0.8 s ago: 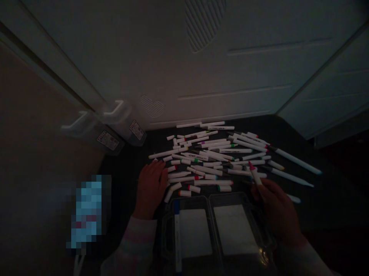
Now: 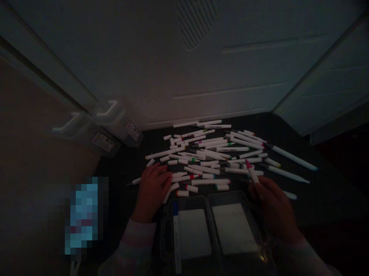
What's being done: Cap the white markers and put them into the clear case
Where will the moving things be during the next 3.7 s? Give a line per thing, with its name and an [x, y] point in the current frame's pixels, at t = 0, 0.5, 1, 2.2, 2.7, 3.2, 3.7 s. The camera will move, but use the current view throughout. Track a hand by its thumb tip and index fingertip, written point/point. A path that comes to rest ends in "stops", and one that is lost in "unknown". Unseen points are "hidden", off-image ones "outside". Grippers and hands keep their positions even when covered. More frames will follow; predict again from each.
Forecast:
white marker with pink tip: [253, 174] [253, 175] [254, 175] [252, 174] [252, 174] [256, 177] [261, 177]
left hand: [171, 177]/[173, 175] [167, 179]/[173, 179] [167, 180]/[173, 180] [180, 174]/[189, 169] [177, 173]/[184, 170] [180, 174]/[186, 171] [194, 192]/[202, 189]

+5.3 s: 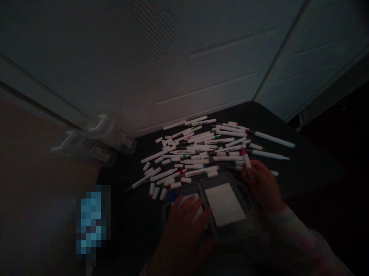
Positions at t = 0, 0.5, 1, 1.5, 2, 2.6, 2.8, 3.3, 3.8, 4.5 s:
left hand: [208, 237]/[209, 210] [176, 219]/[177, 208] [176, 221]/[176, 208] [177, 218]/[176, 207] [176, 216]/[177, 205] [177, 216]/[177, 204] [177, 215]/[177, 204] [180, 214]/[178, 203] [179, 214]/[178, 204] [177, 214]/[173, 202]

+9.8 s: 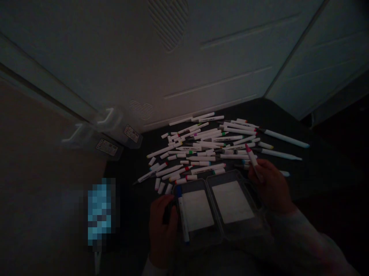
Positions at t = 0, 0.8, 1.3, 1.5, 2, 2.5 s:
white marker with pink tip: [253, 160] [252, 161] [254, 159] [255, 160] [265, 165] [246, 188]
left hand: [172, 206]/[173, 198] [160, 168]/[161, 162] [159, 169]/[159, 164] [160, 170]/[160, 165] [161, 171]/[162, 165] [221, 215]/[221, 201]
right hand: [254, 166]/[252, 168] [253, 164]/[250, 165] [254, 165]/[252, 166] [253, 165]/[253, 165] [261, 167]/[256, 167] [243, 199]/[237, 189]

